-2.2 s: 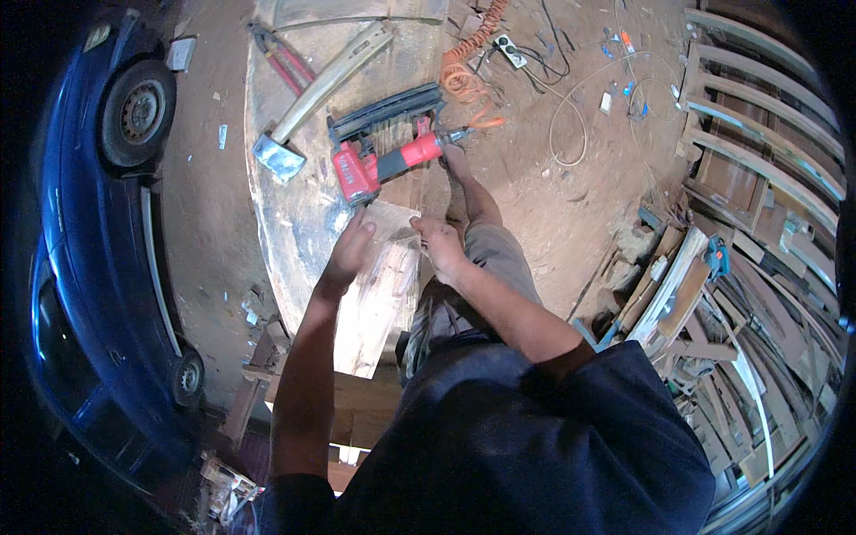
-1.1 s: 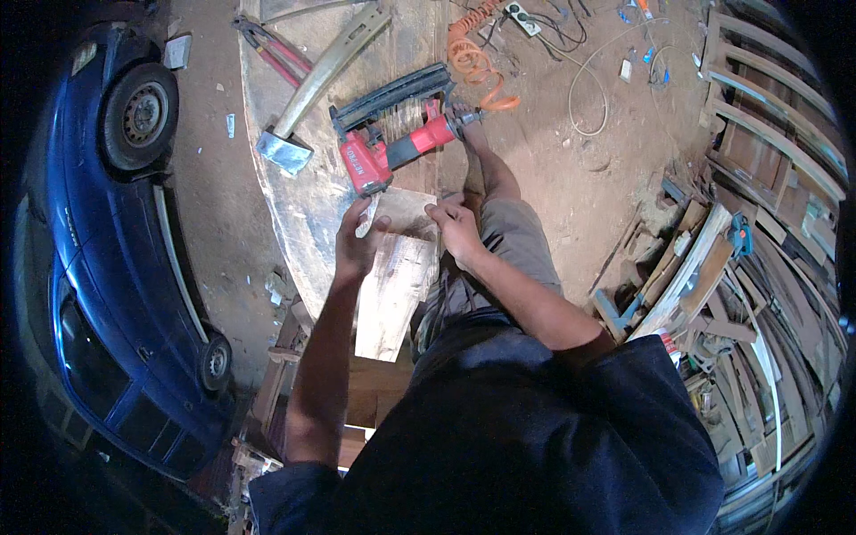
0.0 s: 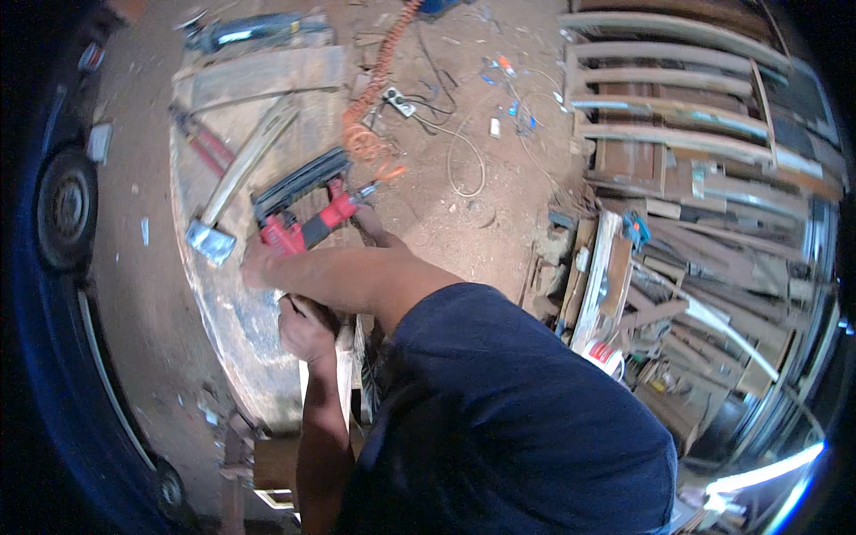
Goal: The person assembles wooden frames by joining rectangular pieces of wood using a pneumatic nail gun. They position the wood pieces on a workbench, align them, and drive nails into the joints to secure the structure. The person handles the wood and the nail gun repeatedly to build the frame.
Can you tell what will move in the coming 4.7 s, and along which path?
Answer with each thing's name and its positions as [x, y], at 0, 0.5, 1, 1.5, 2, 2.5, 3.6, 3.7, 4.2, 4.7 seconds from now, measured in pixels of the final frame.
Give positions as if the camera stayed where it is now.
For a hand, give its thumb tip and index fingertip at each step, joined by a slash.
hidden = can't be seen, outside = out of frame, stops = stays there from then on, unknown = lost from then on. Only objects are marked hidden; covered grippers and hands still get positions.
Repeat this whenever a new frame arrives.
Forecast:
light wooden box frame: [345, 358] [336, 362] [311, 365] [318, 377] [326, 373] [334, 358] [332, 357] [333, 356] [331, 342] [320, 340]
red-handled pincers: [202, 138] [202, 138] [202, 138] [202, 138] [191, 139] [266, 238] [268, 216] [271, 210] [250, 420] [202, 449]
left hand: [297, 292]/[294, 299] [321, 295]/[291, 296] [303, 289]/[300, 292] [309, 288]/[309, 295] [306, 279]/[307, 287] [309, 264]/[313, 270] [309, 261]/[311, 267] [310, 259]/[317, 267] [306, 240]/[304, 248] [296, 253]/[298, 259]
right hand: [265, 275]/[261, 271] [259, 273]/[259, 269] [274, 257]/[262, 247] [264, 207]/[253, 178] [198, 156]/[209, 149] [282, 233]/[278, 219] [282, 214]/[276, 212] [279, 198]/[269, 208] [258, 424]/[243, 428] [225, 455]/[212, 451]

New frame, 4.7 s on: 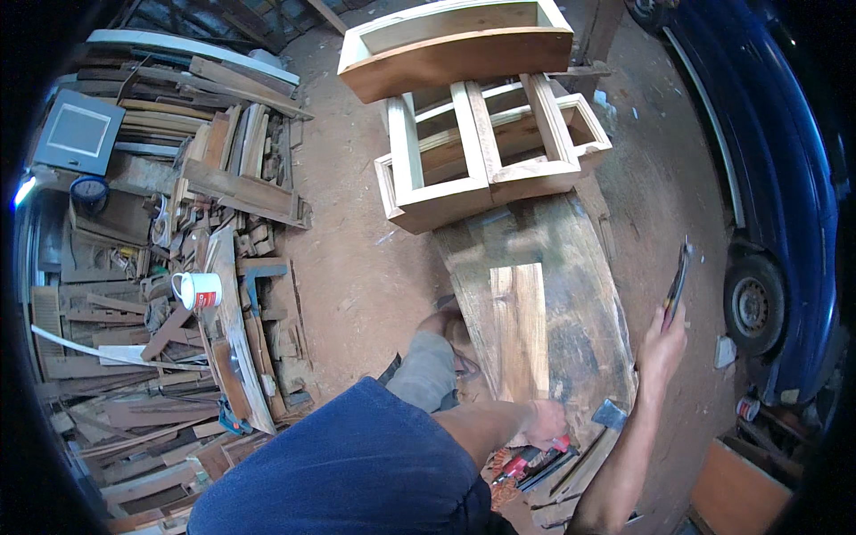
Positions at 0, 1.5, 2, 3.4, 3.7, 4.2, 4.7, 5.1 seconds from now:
light wooden box frame: [520, 338] [535, 372] [536, 375] [524, 354] stops
red pneumatic nail gun: [531, 460] [543, 448] [509, 481] [521, 471] [512, 473] [505, 475] [495, 472] [483, 468]
red-handled pincers: [675, 289] [600, 387] stops
left hand: [547, 446]/[545, 432] [546, 425]/[543, 416] [548, 417]/[540, 406] [562, 429]/[556, 420] stops
right hand: [654, 306]/[667, 295] [513, 442]/[548, 451] [492, 478]/[491, 477] [490, 476]/[494, 479] [481, 479]/[488, 477] [476, 477]/[480, 476] [466, 475]/[471, 475] [453, 472]/[454, 475]

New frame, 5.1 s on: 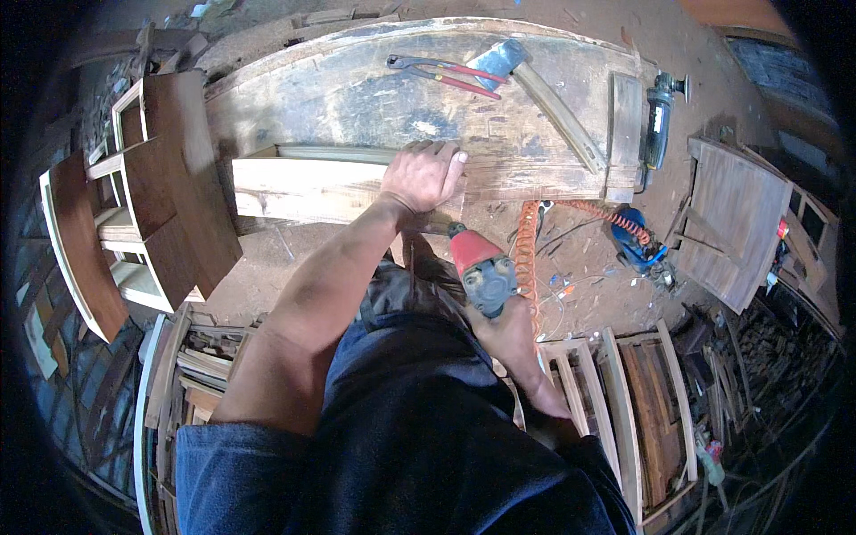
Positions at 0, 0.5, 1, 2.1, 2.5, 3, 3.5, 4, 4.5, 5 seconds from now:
light wooden box frame: [342, 187] [342, 188] [351, 189] [369, 183] [373, 183] [372, 184] [376, 184] [376, 184] [373, 185] [342, 193]
red pneumatic nail gun: [481, 269] [472, 277] [518, 239] [491, 204] [489, 207] [486, 218] [477, 227] [477, 234] [480, 240] [506, 301]
left hand: [461, 158]/[451, 159] [459, 159]/[449, 159] [454, 157]/[442, 158] [431, 160]/[430, 161] [440, 156]/[430, 161] [436, 156]/[429, 159] [439, 151]/[430, 160] [436, 151]/[427, 160] [439, 149]/[427, 158] [450, 166]/[431, 152]
right hand: [470, 307]/[481, 303] [467, 319]/[481, 284] [501, 258]/[502, 251] [495, 209]/[501, 221] [492, 215]/[495, 221] [488, 227]/[485, 229] [480, 235]/[471, 233] [477, 243]/[470, 239] [478, 248]/[475, 246] [500, 309]/[500, 303]

